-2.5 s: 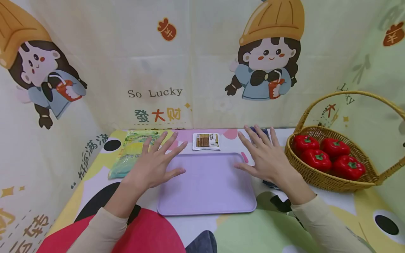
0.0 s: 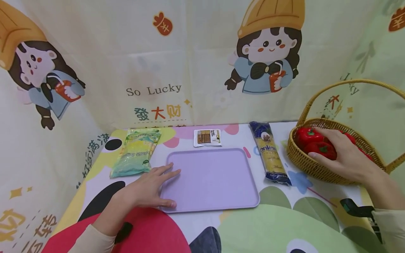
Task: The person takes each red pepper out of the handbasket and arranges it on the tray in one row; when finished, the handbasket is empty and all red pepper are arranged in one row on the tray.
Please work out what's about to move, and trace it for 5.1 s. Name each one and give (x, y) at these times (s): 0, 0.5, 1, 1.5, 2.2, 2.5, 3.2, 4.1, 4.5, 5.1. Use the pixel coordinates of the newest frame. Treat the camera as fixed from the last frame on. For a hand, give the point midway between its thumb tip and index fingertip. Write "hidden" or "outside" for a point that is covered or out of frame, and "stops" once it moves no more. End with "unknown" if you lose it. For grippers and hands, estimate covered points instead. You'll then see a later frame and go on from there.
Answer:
red bell pepper: (320, 150) (320, 150) (320, 150) (320, 150) (321, 150) (327, 149) (320, 140) (287, 132) (277, 131) (263, 132)
left hand: (176, 190) (173, 193) (169, 191) (166, 189) (166, 191) (166, 190) (166, 191) (165, 192) (165, 192) (167, 189)
right hand: (314, 144) (322, 147) (324, 151) (329, 155) (329, 153) (334, 151) (325, 145) (295, 138) (283, 137) (269, 137)

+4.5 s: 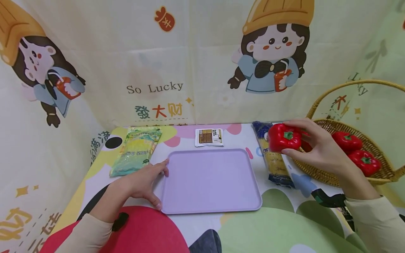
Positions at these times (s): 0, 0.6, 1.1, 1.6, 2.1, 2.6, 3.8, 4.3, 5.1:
red bell pepper: (285, 138) (269, 138) (258, 139) (247, 138) (233, 138) (220, 143) (200, 147) (194, 149) (188, 153)
right hand: (288, 139) (273, 139) (260, 141) (247, 139) (231, 140) (218, 145) (197, 149) (191, 150) (184, 154)

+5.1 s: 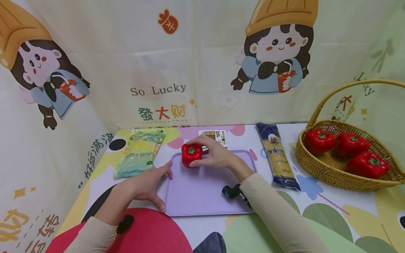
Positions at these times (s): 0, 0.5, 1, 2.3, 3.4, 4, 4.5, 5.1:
right hand: (188, 155) (184, 156) (184, 156) (196, 152) (237, 149) (257, 154) (277, 151) (295, 145)

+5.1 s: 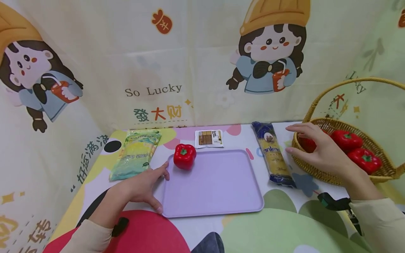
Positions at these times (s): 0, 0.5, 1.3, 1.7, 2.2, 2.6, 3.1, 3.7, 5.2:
red bell pepper: (307, 143) (313, 137) (313, 137) (312, 137) (313, 138) (308, 138) (308, 140) (309, 138) (274, 137)
right hand: (290, 143) (303, 134) (308, 136) (311, 136) (310, 138) (309, 138) (308, 142) (311, 138) (276, 138)

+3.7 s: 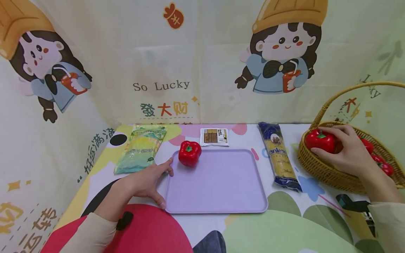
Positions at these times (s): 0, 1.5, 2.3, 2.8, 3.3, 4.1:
red bell pepper: (321, 141) (284, 139) (262, 139) (249, 141) (237, 145) (225, 145)
right hand: (320, 141) (285, 140) (262, 143) (248, 146) (236, 148) (223, 148)

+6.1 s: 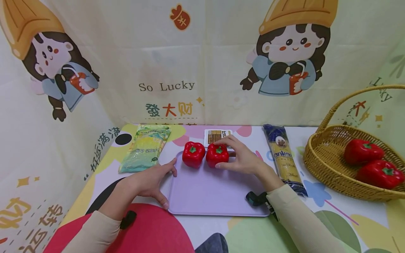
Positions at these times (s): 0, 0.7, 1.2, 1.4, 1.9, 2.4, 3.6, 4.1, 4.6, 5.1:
right hand: (215, 156) (213, 156) (212, 156) (212, 156) (217, 155) (227, 156) (263, 148) (282, 147) (300, 147) (320, 150)

